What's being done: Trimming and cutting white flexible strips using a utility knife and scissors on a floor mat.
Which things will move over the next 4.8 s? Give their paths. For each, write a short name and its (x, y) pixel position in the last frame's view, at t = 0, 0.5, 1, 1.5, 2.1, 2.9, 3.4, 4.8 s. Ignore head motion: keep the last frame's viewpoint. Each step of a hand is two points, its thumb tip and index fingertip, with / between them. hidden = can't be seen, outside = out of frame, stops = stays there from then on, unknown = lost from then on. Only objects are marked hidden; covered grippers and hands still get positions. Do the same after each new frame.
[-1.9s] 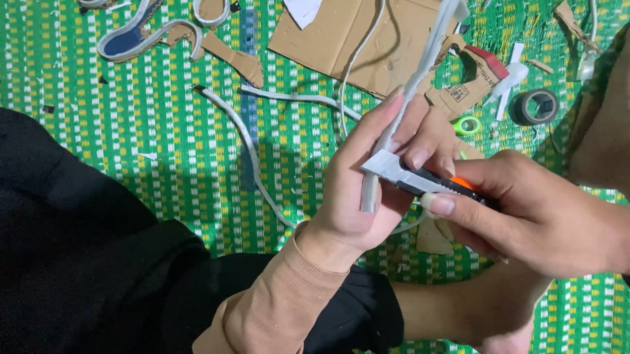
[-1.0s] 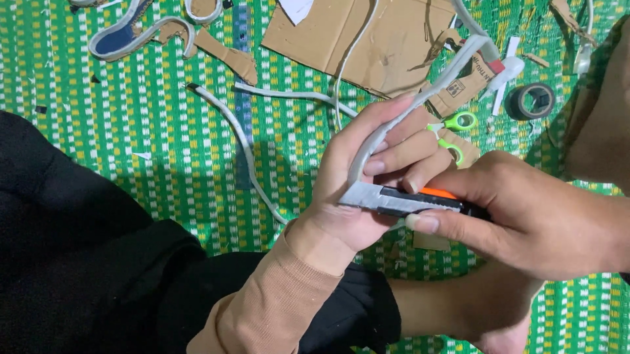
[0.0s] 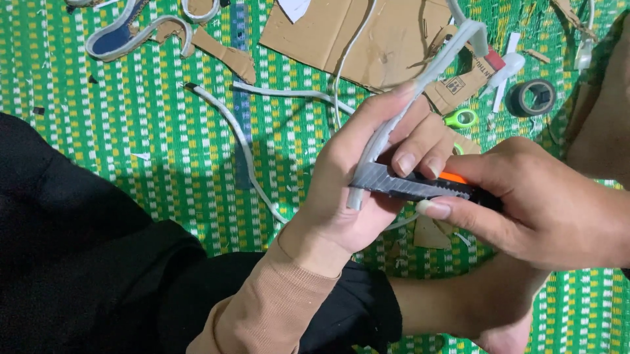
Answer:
white flexible LED strip: (461, 37) (461, 37) (456, 37) (446, 41) (442, 35) (446, 43) (457, 46) (449, 34)
orange and black utility knife: (433, 186) (435, 176) (421, 180) (427, 171) (424, 172) (414, 180) (415, 180) (417, 214)
left hand: (402, 94)/(389, 144) (392, 96)/(379, 148) (388, 97)/(372, 147) (384, 94)/(370, 140) (381, 91)/(372, 141) (383, 94)/(368, 145) (388, 96)/(368, 145) (384, 84)/(382, 144)
right hand: (435, 215)/(456, 221) (435, 203)/(450, 215) (419, 208)/(444, 218) (429, 199)/(447, 206) (426, 201)/(446, 205) (412, 210)/(438, 220) (420, 208)/(450, 225) (427, 240)/(426, 236)

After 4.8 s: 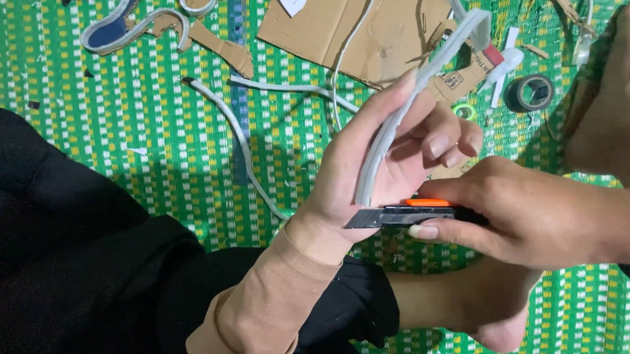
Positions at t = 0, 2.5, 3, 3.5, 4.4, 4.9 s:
white flexible LED strip: (465, 29) (521, 53) (519, 61) (591, 65) outside hidden
orange and black utility knife: (423, 212) (480, 209) (472, 231) (513, 273) outside hidden
left hand: (398, 79)/(394, 139) (447, 81)/(424, 136) (426, 87)/(403, 150) (484, 117)/(454, 195) (576, 299)/(546, 333) outside

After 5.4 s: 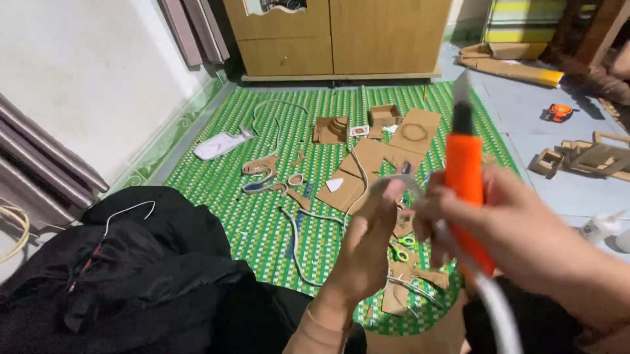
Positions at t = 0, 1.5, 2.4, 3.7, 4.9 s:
white flexible LED strip: (408, 187) (387, 206) (365, 186) (372, 213) (331, 212)
orange and black utility knife: (465, 172) (435, 239) (429, 261) (413, 222) (394, 256)
left hand: (392, 198)/(427, 187) (385, 214)/(377, 216) (376, 195)/(375, 199) (379, 228)/(395, 247) (321, 223)/(356, 249)
right hand: (431, 207)/(422, 217) (435, 248)/(432, 270) (432, 282)/(447, 301) (416, 260)/(425, 267) (390, 270)/(419, 294)

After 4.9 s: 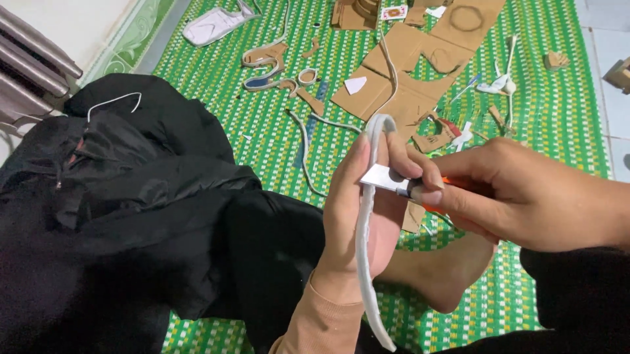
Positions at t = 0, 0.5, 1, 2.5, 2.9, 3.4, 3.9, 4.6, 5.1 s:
white flexible LED strip: (377, 123) (383, 116) (381, 80) (452, 129) (440, 119) (436, 112) (439, 111) (433, 112) (427, 139)
orange and black utility knife: (438, 187) (438, 186) (426, 164) (432, 190) (442, 184) (442, 190) (439, 204) (457, 179) (442, 238)
left hand: (360, 137)/(408, 175) (369, 125)/(400, 164) (371, 90)/(397, 108) (405, 151)/(420, 158) (408, 147)/(431, 155) (409, 135)/(421, 147) (413, 134)/(408, 152) (415, 144)/(436, 136) (411, 145)/(429, 156)
right hand: (431, 202)/(461, 231) (434, 200)/(459, 223) (407, 197)/(414, 211) (426, 200)/(431, 205) (432, 192)/(438, 212) (437, 195)/(447, 219) (433, 212)/(441, 228) (451, 187)/(457, 214) (437, 254)/(445, 260)

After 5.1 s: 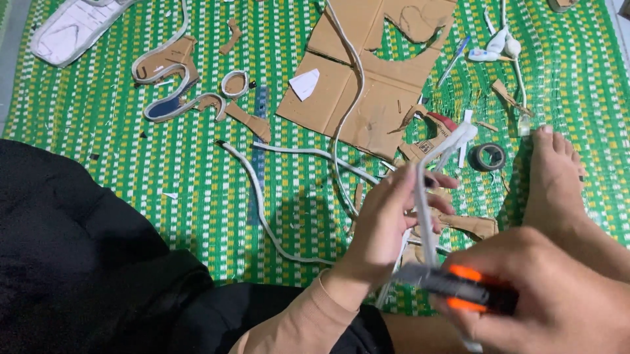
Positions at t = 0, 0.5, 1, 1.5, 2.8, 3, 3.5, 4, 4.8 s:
white flexible LED strip: (433, 155) (421, 147) (429, 148) (432, 153) (436, 164) (435, 164) (431, 165) (404, 148) (318, 150)
orange and black utility knife: (461, 287) (465, 278) (448, 232) (442, 232) (439, 231) (438, 232) (439, 233) (433, 214) (589, 230)
left hand: (408, 171)/(437, 181) (401, 181)/(396, 210) (395, 177)/(394, 213) (396, 178)/(406, 219) (400, 175)/(405, 210) (400, 175)/(407, 209) (397, 176)/(405, 196) (387, 160)/(388, 188) (394, 169)/(404, 186)
right hand: (457, 318)/(468, 324) (580, 189)/(582, 172) (440, 247)/(453, 267) (434, 250)/(438, 270) (431, 249)/(453, 270) (432, 249)/(447, 266) (519, 173)/(530, 137) (483, 190)/(519, 140) (522, 255)/(560, 253)

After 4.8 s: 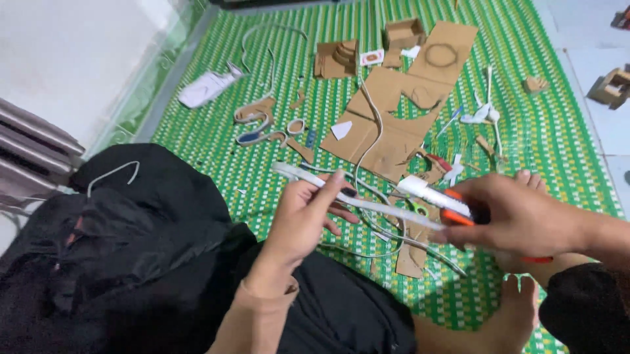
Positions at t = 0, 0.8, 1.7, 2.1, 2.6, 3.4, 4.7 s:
white flexible LED strip: (300, 175) (180, 161) (209, 174) (242, 164) (276, 171) (287, 185) (301, 187)
orange and black utility knife: (458, 210) (481, 161) (427, 253) stops
green-handled scissors: (411, 206) (411, 206) (411, 206) (365, 228) (376, 214) (369, 212) (361, 160)
shorter white flexible strip: (379, 196) (379, 196) (317, 228) (342, 219) (357, 220) stops
notched cardboard cutout: (413, 246) (413, 246) (413, 246) (413, 246) (413, 246) (349, 226) (349, 230)
left hand: (339, 180)/(351, 194) (232, 155)/(253, 141) (248, 162)/(263, 156) (276, 152)/(293, 165) (303, 161)/(322, 172) (309, 170)/(322, 168) (331, 177)/(337, 184)
right hand: (443, 242)/(467, 238) (459, 125)/(449, 132) (328, 301)/(346, 286) (376, 219)/(385, 207) (396, 228)/(395, 212) (369, 245)/(384, 233) (382, 169)/(386, 175)

